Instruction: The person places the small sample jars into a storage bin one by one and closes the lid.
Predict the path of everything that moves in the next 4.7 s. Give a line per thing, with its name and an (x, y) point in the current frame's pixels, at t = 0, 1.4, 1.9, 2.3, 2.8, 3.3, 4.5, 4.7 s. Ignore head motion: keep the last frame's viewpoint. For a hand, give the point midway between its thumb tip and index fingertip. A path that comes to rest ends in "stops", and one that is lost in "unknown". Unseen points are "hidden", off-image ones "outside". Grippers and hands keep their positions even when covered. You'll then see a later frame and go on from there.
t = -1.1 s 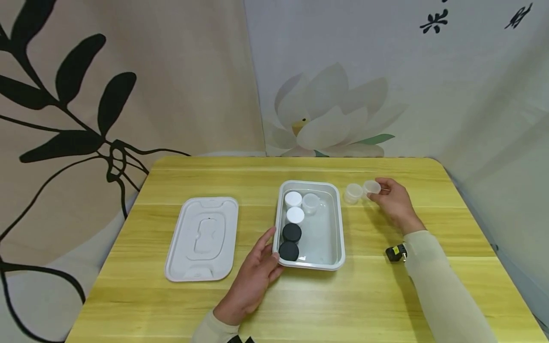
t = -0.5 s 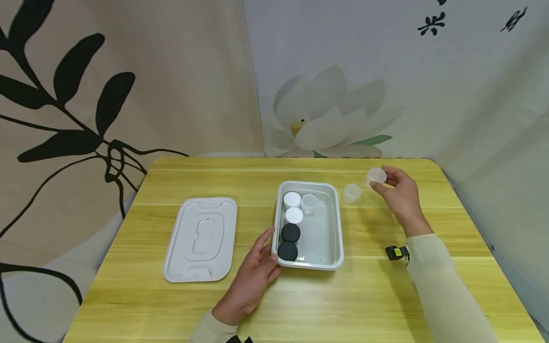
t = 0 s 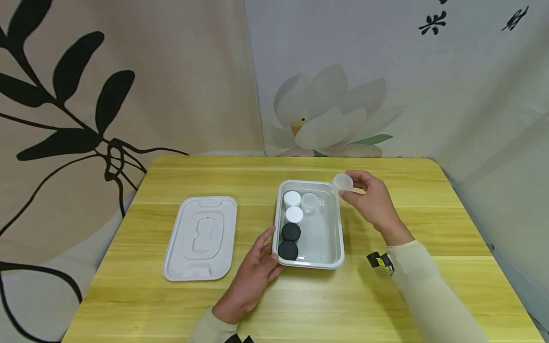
small clear plastic jar: (342, 184) (311, 213) (309, 218) stops
right hand: (338, 183) (307, 213) (305, 218) (307, 218) (309, 220) (312, 208) (349, 190) (348, 190)

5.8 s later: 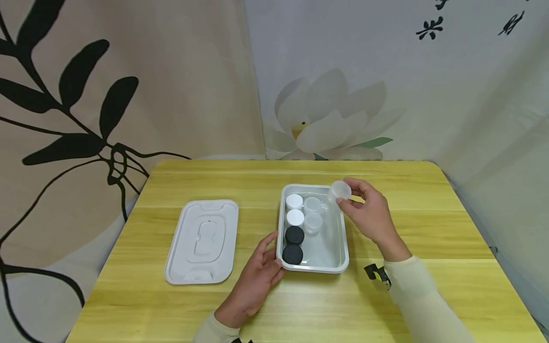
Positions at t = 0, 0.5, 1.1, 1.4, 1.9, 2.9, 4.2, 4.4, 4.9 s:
small clear plastic jar: (340, 192) (322, 218) (314, 234) (312, 236) (311, 239) stops
left hand: (274, 244) (274, 244) (274, 244) (274, 244) (274, 245) (270, 247) (152, 268) (153, 265) (161, 266)
right hand: (335, 191) (317, 216) (308, 233) (306, 237) (307, 239) (307, 234) (228, 262) (227, 263) (222, 263)

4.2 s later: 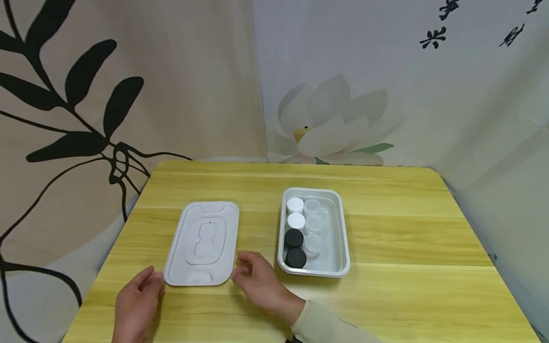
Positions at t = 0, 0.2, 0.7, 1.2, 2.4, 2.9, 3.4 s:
white plastic bin lid: (203, 243) (203, 243) (203, 242) (203, 226) (309, 182) (320, 195) (315, 216)
left hand: (152, 269) (153, 266) (161, 267) (159, 255) (257, 194) (269, 194) (274, 211)
right hand: (229, 264) (229, 265) (223, 265) (228, 243) (357, 183) (366, 201) (361, 204)

